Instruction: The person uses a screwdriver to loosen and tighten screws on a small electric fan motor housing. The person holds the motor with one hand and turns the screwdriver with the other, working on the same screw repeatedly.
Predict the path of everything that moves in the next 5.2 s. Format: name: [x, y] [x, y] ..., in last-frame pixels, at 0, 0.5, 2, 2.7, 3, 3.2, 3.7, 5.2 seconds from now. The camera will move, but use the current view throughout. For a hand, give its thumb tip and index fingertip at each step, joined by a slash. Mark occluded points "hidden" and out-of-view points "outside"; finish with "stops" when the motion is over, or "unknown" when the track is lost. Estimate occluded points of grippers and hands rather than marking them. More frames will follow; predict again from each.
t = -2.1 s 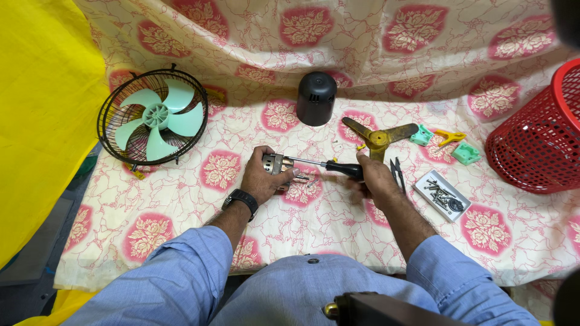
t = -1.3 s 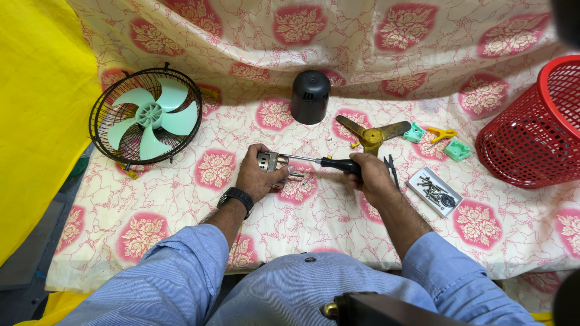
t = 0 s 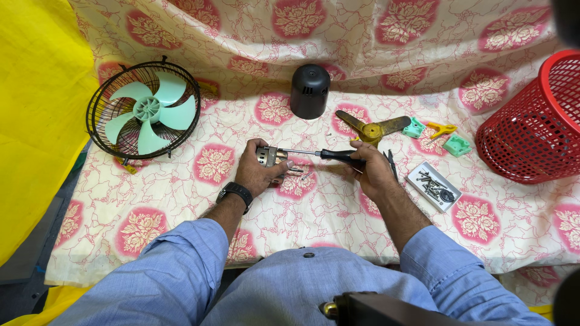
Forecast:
black-handled screwdriver: [324, 154] [322, 157] [324, 155] [324, 156] [323, 155] [323, 158] [323, 156] [339, 164]
right hand: [356, 153]/[351, 143] [354, 149]/[350, 164] [357, 149]/[350, 146] [354, 148]/[349, 155] [355, 151]/[352, 141] [355, 144]/[347, 155] [352, 147]/[347, 154] [370, 161]/[364, 169]

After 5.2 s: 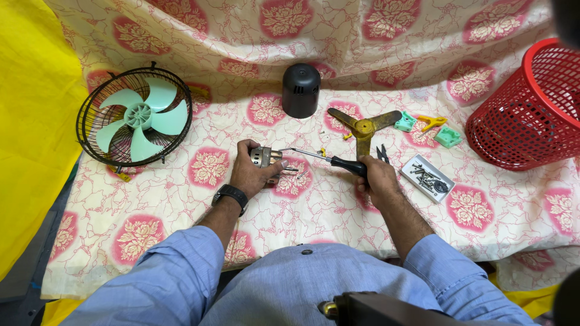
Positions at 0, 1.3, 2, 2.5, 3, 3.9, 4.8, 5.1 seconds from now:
black-handled screwdriver: [333, 161] [348, 167] [335, 154] [343, 159] [322, 168] [318, 153] [314, 156] [313, 172]
long metal screw: [285, 149] [311, 150] [306, 135] [313, 133] [328, 141] stops
left hand: [283, 163]/[258, 146] [296, 133]/[293, 127] [298, 138]/[290, 126] [305, 137]/[301, 137] [247, 139]/[239, 134] [275, 190]/[252, 160] [267, 158]/[247, 148] [274, 159]/[251, 139]
right hand: [364, 157]/[359, 166] [380, 169]/[370, 178] [363, 152]/[353, 168] [370, 160]/[362, 174] [326, 179]/[333, 180] [297, 169]/[306, 169] [300, 175]/[305, 172] [308, 181]/[314, 192]

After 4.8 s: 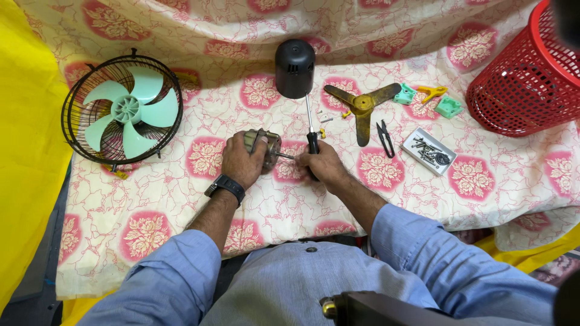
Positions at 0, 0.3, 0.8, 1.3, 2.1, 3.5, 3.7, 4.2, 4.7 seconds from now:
black-handled screwdriver: [312, 136] [312, 153] [310, 162] [314, 156] [318, 146] [320, 134] [320, 136] stops
left hand: [264, 142]/[243, 133] [271, 143]/[246, 123] [280, 152]/[260, 126] [283, 149]/[263, 126] [283, 147]/[260, 130] stops
right hand: [299, 156]/[303, 153] [308, 163]/[315, 172] [317, 165]/[314, 172] [331, 151]/[321, 159] [358, 143]/[345, 152] [345, 130]/[350, 125] [345, 138]/[349, 128] [350, 121]/[347, 128] [355, 121]/[346, 141]

